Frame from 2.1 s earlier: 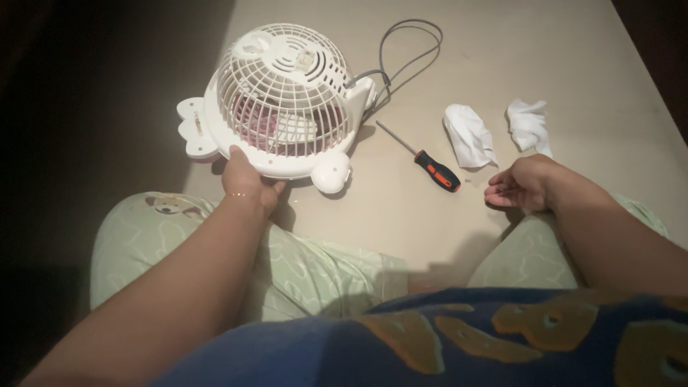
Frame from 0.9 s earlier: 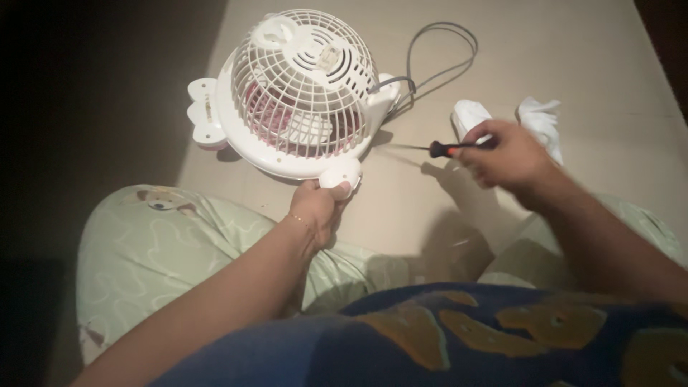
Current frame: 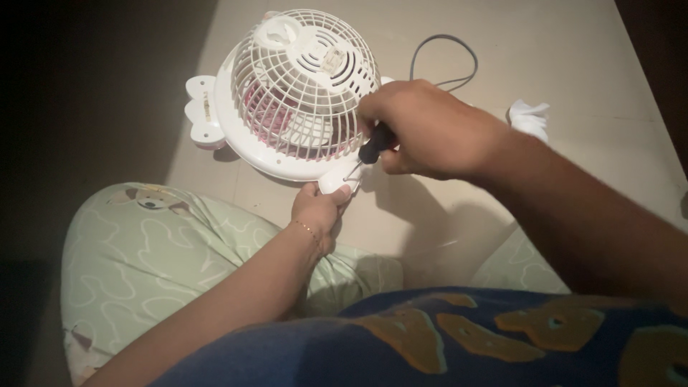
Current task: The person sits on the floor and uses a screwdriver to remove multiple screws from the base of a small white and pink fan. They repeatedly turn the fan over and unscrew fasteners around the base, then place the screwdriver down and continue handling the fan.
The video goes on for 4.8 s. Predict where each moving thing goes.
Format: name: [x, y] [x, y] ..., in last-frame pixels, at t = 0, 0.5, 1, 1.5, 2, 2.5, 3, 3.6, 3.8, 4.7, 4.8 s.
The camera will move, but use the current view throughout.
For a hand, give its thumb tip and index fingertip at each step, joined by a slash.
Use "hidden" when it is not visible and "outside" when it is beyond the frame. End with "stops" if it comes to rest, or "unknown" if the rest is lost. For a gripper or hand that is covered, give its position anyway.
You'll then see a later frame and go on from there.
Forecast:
right hand: [388, 161]/[383, 135] [347, 124]/[362, 111] [361, 144]/[361, 110] [355, 115]/[372, 99] [369, 129]/[360, 96] [354, 132]/[360, 113] [363, 136]/[366, 129] [374, 139]/[369, 117] [365, 118]/[380, 125] [371, 146]/[367, 102] [367, 143]/[378, 105]

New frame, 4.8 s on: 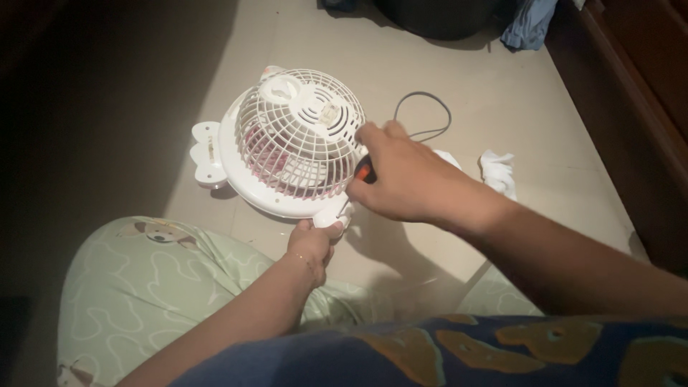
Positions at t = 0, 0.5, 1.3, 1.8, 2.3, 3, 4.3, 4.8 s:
black and orange screwdriver: [360, 178] [363, 175] [357, 190] [364, 179] [357, 191] [361, 192] [373, 184] [373, 185]
right hand: [351, 182]/[360, 149] [347, 175]/[365, 151] [357, 183]/[351, 158] [345, 177]/[363, 148] [341, 169]/[347, 150] [351, 186]/[340, 159] [364, 180]/[368, 151] [355, 165]/[373, 165]

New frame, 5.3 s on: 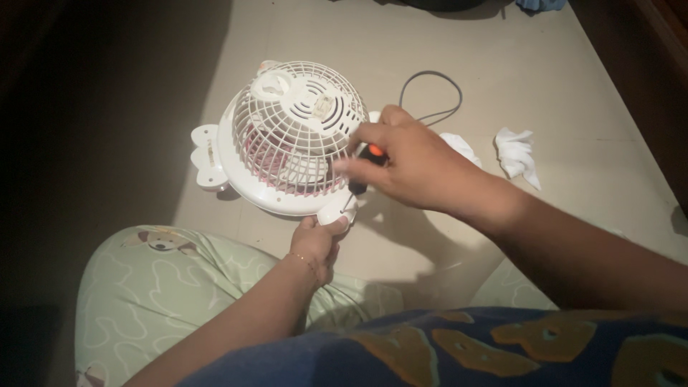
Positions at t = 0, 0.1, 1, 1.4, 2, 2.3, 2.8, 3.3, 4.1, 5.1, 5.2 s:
small white and pink fan: [294, 138] [294, 138] [292, 137] [293, 137] [293, 138] [293, 137] [293, 134] [351, 113] [352, 94] [274, 104] [281, 116]
black and orange screwdriver: [358, 185] [361, 185] [359, 191] [363, 183] [364, 188] [456, 171] [419, 262] [369, 282] [369, 282] [373, 150] [367, 155]
left hand: [345, 220]/[335, 212] [345, 221]/[334, 213] [345, 221]/[334, 211] [345, 220]/[333, 212] [345, 221]/[335, 211] [346, 220]/[335, 208] [343, 200]/[340, 187] [297, 191]/[291, 167] [300, 133]/[278, 107] [257, 157]/[273, 142] [283, 172]/[295, 157]
right hand: [348, 179]/[356, 156] [355, 170]/[366, 160] [350, 169]/[365, 131] [370, 178]/[343, 139] [381, 179]/[351, 154] [463, 174]/[469, 165] [395, 182]/[389, 193] [310, 162]/[280, 153] [294, 130]/[278, 136] [376, 150]/[364, 153] [373, 151]/[364, 153]

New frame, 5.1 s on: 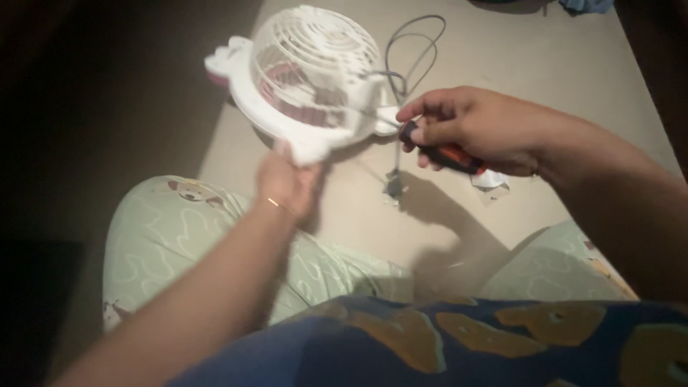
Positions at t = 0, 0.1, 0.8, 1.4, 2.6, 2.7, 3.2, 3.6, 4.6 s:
small white and pink fan: [306, 81] [312, 94] [365, 125] stops
black and orange screwdriver: [414, 134] [409, 138] [441, 178] [420, 186] [421, 183] [421, 182] [426, 185] [415, 194] [445, 185]
left hand: [283, 133]/[300, 120] [307, 151]/[320, 138] [382, 221]/[381, 194] [379, 221]/[377, 197] [379, 218]/[377, 200] [379, 220]/[378, 201] [379, 222]/[375, 202] [380, 222]/[380, 199] [386, 196]/[387, 194]
right hand: [412, 137]/[398, 139] [409, 137]/[398, 139] [451, 185]/[443, 171] [415, 171]/[435, 170] [440, 179]/[430, 128] [430, 180]/[440, 131] [423, 175]/[444, 158] [447, 194]/[425, 172] [476, 204]/[481, 188]

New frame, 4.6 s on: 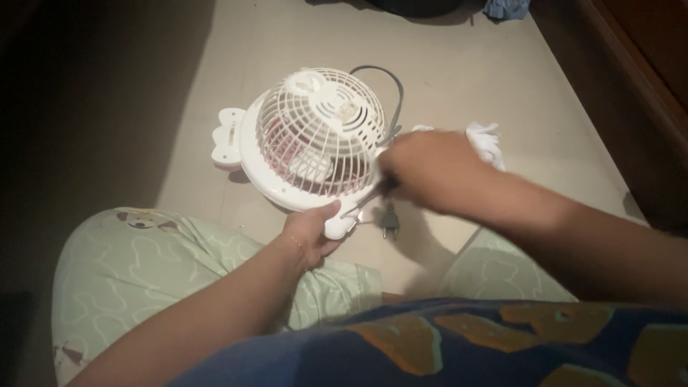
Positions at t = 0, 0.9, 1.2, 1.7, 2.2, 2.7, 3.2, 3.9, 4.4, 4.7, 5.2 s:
small white and pink fan: [313, 140] [298, 81] [368, 146] [375, 133] [319, 89] [300, 119] [288, 132] [291, 133] [299, 134] stops
black and orange screwdriver: [387, 185] [376, 257] [376, 257] [376, 257] [376, 257] [376, 257] [414, 226] [363, 173] [375, 171] [366, 178] [358, 181]
left hand: [337, 202]/[340, 200] [273, 170]/[257, 139] [336, 210]/[339, 169] [345, 189]/[341, 138] [281, 97]/[292, 104] [252, 135]/[274, 149] [206, 138]/[195, 149] [316, 189]/[309, 192] [331, 196]/[308, 197] [331, 196]/[311, 194] [328, 196]/[308, 190]
right hand: [399, 194]/[403, 181] [303, 151]/[271, 146] [331, 193]/[302, 179] [362, 224]/[348, 227] [438, 193]/[447, 194] [403, 245]/[416, 238] [428, 220]/[432, 224] [369, 170]/[379, 160] [375, 168]/[388, 154] [366, 176]/[376, 159] [344, 157]/[380, 167]

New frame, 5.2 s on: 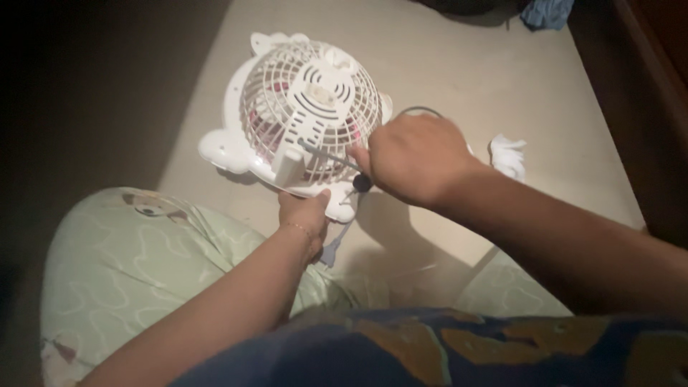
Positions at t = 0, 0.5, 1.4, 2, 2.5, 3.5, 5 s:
small white and pink fan: [303, 116] [308, 120] [296, 121] [292, 105] [297, 108] [294, 112] [286, 109]
black and orange screwdriver: [363, 182] [355, 179] [355, 185] [344, 164] [330, 168] [322, 175] [347, 154]
left hand: [327, 194]/[304, 183] [330, 192]/[311, 181] [320, 194]/[294, 182] [317, 172]/[313, 154] [313, 178]/[306, 161] [309, 184]/[304, 168] [294, 177]/[273, 188]
right hand: [353, 155]/[395, 172] [363, 186]/[337, 149] [347, 181]/[380, 154] [323, 151]/[360, 137] [324, 170]/[332, 134] [317, 171]/[318, 143] [342, 156]/[330, 129]

